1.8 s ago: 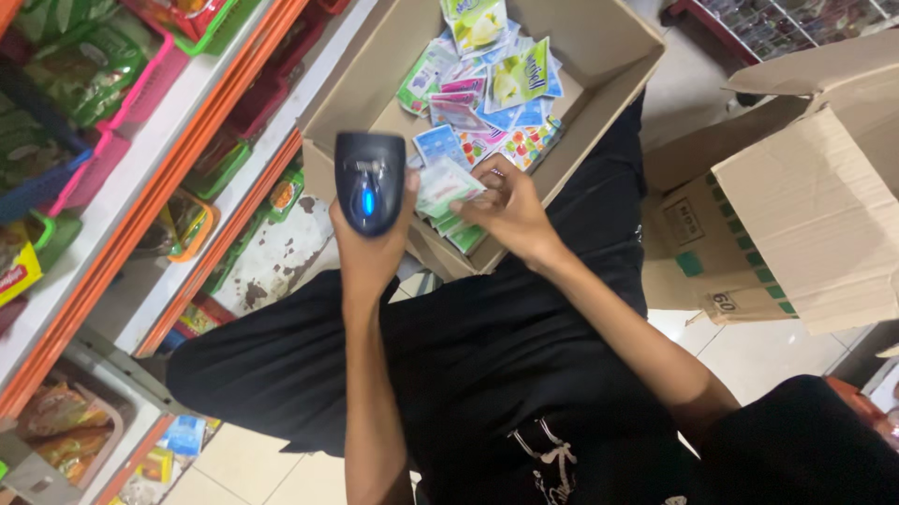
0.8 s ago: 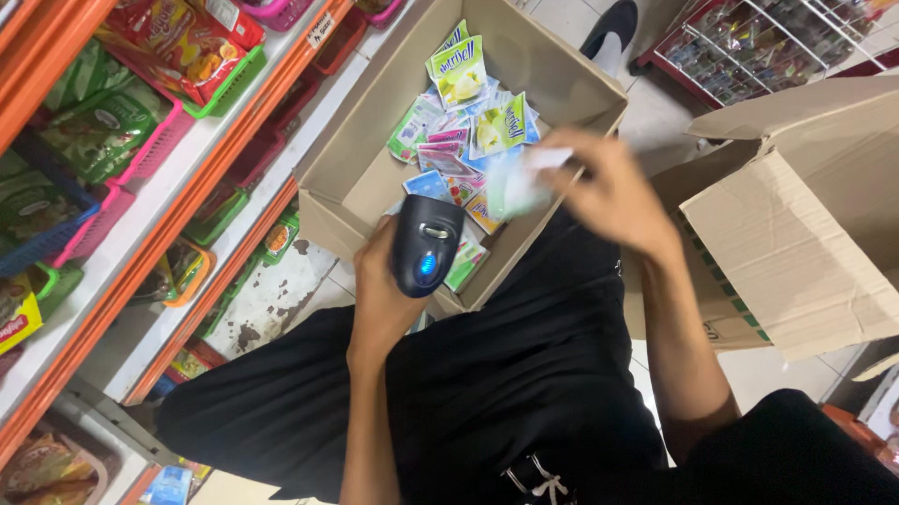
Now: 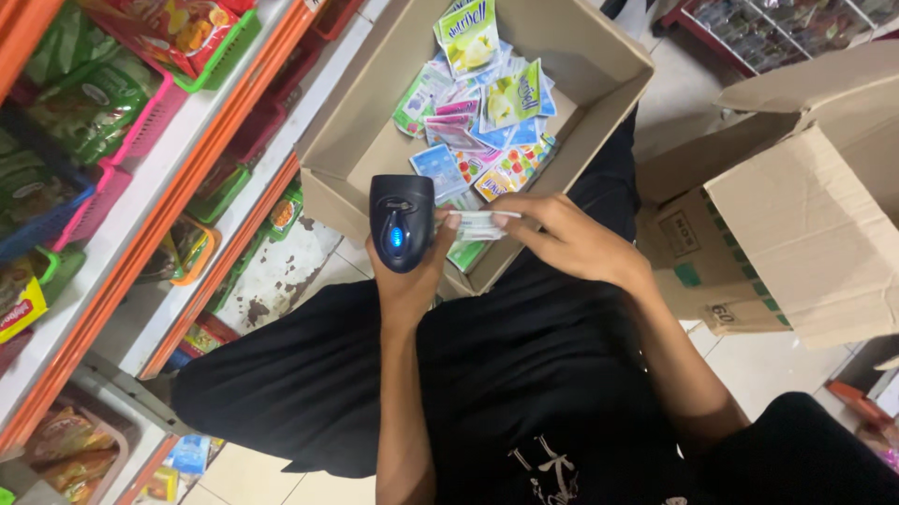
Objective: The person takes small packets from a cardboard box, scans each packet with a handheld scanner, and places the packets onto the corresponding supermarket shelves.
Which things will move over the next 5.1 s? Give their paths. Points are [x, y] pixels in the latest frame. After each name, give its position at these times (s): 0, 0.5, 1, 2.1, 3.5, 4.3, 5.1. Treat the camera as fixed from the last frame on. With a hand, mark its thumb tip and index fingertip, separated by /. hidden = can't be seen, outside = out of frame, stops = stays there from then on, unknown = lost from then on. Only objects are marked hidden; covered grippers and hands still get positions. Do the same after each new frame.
black handheld barcode scanner: [400, 222] [406, 231] [461, 258] [467, 250] outside hidden hidden
pale green and pink jelly packet: [478, 223] [474, 241] [499, 191] [456, 172] outside hidden hidden
left hand: [456, 221]/[445, 217] [457, 230]/[445, 228] [497, 266]/[477, 241] [520, 267]/[501, 270] outside unknown
right hand: [503, 217]/[489, 214] [483, 252]/[477, 244] [522, 177]/[503, 170] [482, 206]/[490, 181] [95, 501]/outside unknown

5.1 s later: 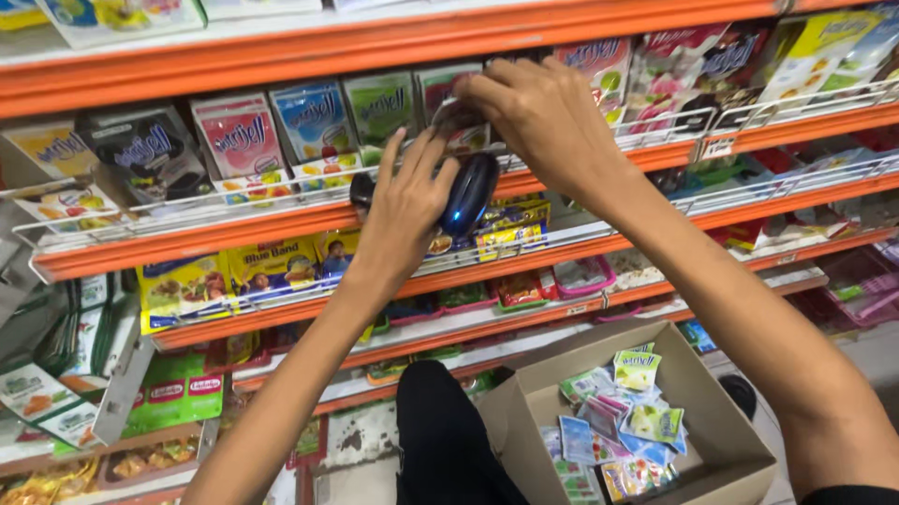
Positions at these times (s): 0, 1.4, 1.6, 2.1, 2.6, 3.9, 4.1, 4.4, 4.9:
black handheld barcode scanner: [464, 194] [598, 367] [606, 372] [620, 377] [623, 377] [621, 404] [609, 405] [637, 435] [628, 424]
coral red jelly packet: [604, 417] [604, 417] [604, 417] [642, 350] [724, 392] [700, 420] [730, 433] [689, 418] [685, 414]
left hand: [430, 212]/[451, 170] [588, 353]/[600, 343] [601, 368]/[609, 350] [605, 377]/[622, 357] [611, 382]/[623, 365] [634, 419]/[633, 388] [627, 422]/[619, 396] [655, 458]/[649, 422] [639, 441]/[638, 419]
right hand: [477, 105]/[469, 91] [614, 438]/[622, 427] [630, 425]/[633, 404] [656, 385]/[657, 355] [736, 403]/[756, 379] [707, 424]/[714, 412] [750, 421]/[760, 417] [734, 412]/[736, 409] [716, 414]/[718, 411]

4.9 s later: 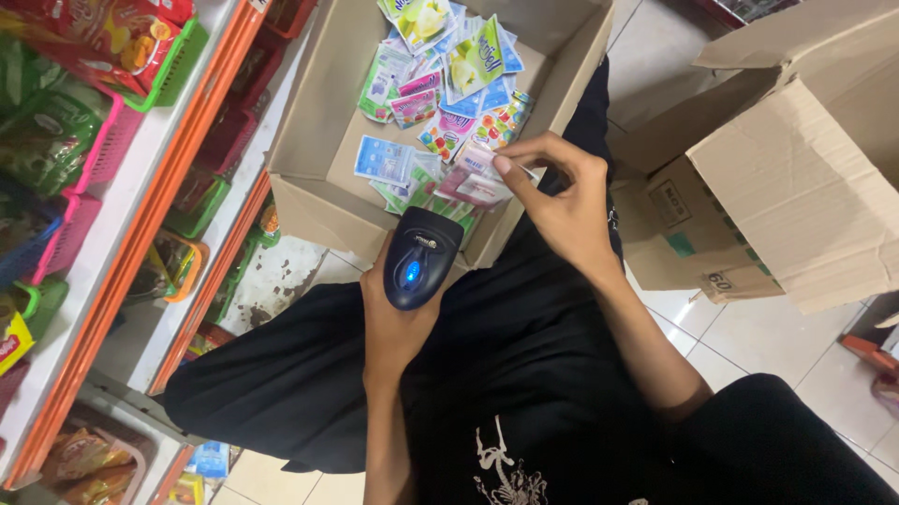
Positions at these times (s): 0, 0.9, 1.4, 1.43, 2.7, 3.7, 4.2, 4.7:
black handheld barcode scanner: [420, 258] [353, 257] [317, 303] [317, 302] outside outside outside outside
coral red jelly packet: [478, 175] [421, 235] [416, 274] [416, 272] [197, 317] outside hidden outside
left hand: [442, 266]/[427, 241] [415, 257]/[400, 254] [382, 280]/[367, 283] [380, 279]/[363, 282] [77, 438]/[44, 443] unknown
right hand: [497, 164]/[500, 155] [442, 248]/[446, 197] [423, 262]/[416, 230] [419, 262]/[410, 235] [205, 324]/[173, 313] unknown

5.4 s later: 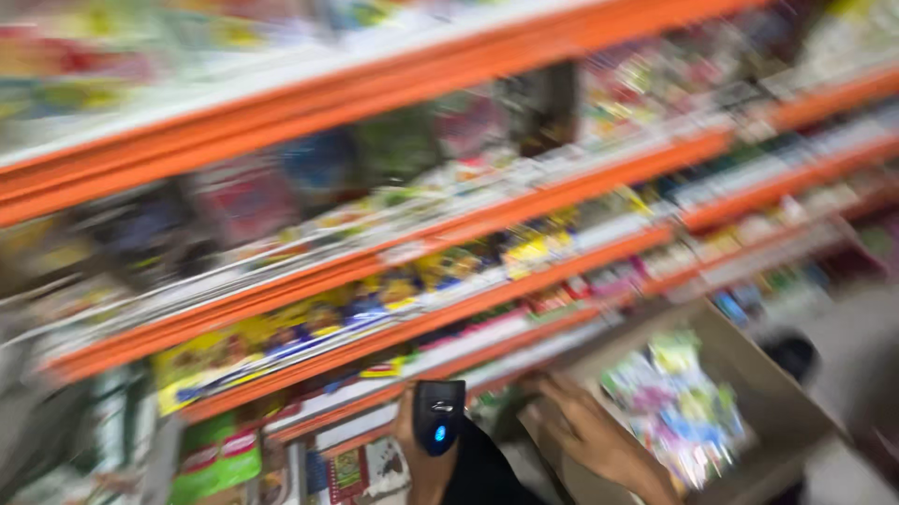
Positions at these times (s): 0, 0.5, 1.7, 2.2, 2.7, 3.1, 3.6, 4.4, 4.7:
black handheld barcode scanner: [438, 415] [613, 390] [623, 396] [619, 387] [582, 398] [590, 396] [639, 396] [651, 445] [652, 430]
magenta jelly packet: [759, 338] [759, 338] hidden hidden [737, 430] [692, 417] [727, 414] [724, 393] [721, 396]
left hand: [452, 406]/[438, 391] [630, 412]/[596, 380] [648, 422]/[653, 416] [648, 402]/[638, 388] [634, 385]/[616, 370] [613, 419]/[592, 393] [654, 411]/[640, 389] [636, 455]/[641, 427] [650, 444]/[652, 412]
right hand: [537, 420]/[530, 389] [712, 412]/[715, 394] [682, 385]/[683, 363] [748, 417]/[742, 407] [717, 463]/[726, 447] [705, 473]/[701, 417] [697, 441]/[706, 397] [704, 403]/[706, 397] [698, 405]/[703, 386]

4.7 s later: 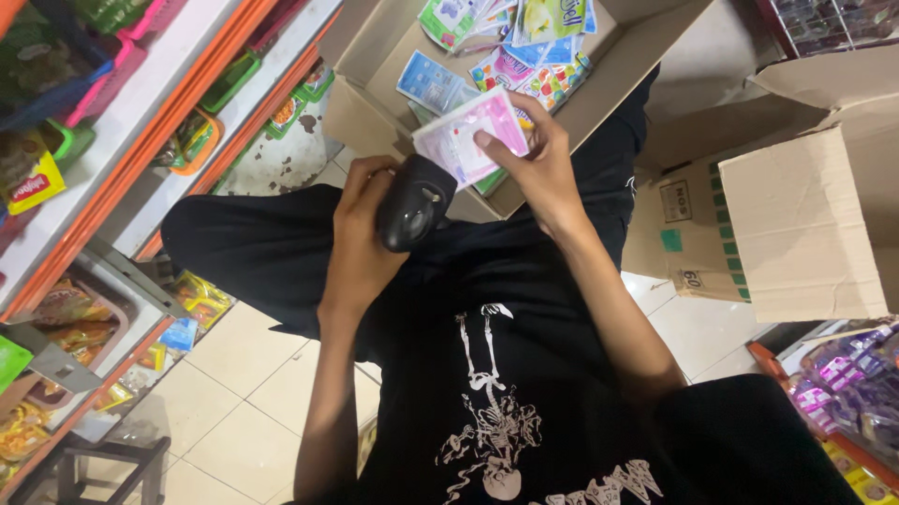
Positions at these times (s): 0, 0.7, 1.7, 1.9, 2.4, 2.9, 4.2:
black handheld barcode scanner: [414, 203] [351, 152] hidden hidden hidden hidden hidden
magenta jelly packet: [472, 139] [437, 161] hidden hidden hidden hidden hidden
left hand: [417, 221]/[409, 180] [402, 165]/[372, 144] unknown
right hand: [479, 139]/[486, 108] [454, 180]/[448, 176] unknown

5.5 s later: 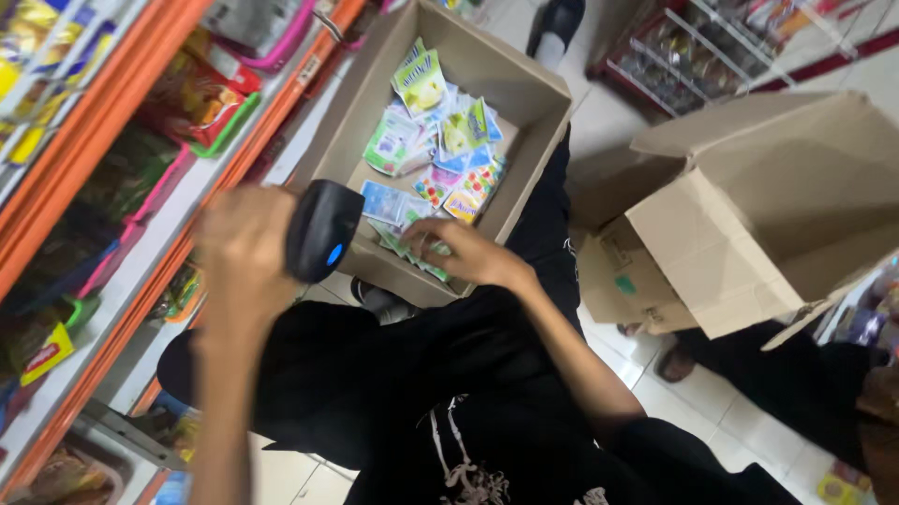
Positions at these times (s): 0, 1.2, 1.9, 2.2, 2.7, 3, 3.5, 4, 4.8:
black handheld barcode scanner: [323, 231] [388, 240] [413, 314] [405, 313] [368, 267] [372, 240] [384, 222] [365, 226] hidden
magenta jelly packet: hidden [469, 211] [474, 233] [465, 240] [442, 258] [430, 248] [444, 238] [442, 240] hidden
left hand: [291, 234]/[292, 210] [424, 240]/[418, 228] [431, 331]/[423, 297] [424, 328]/[411, 288] [411, 269]/[378, 250] [410, 255]/[385, 236] [429, 247]/[413, 232] [419, 241]/[401, 241] unknown
right hand: [421, 256]/[403, 242] [476, 217]/[495, 196] [483, 234]/[494, 226] [471, 244]/[483, 235] [450, 266]/[429, 266] [457, 256]/[442, 234] [462, 252]/[459, 214] [456, 251]/[444, 232] unknown

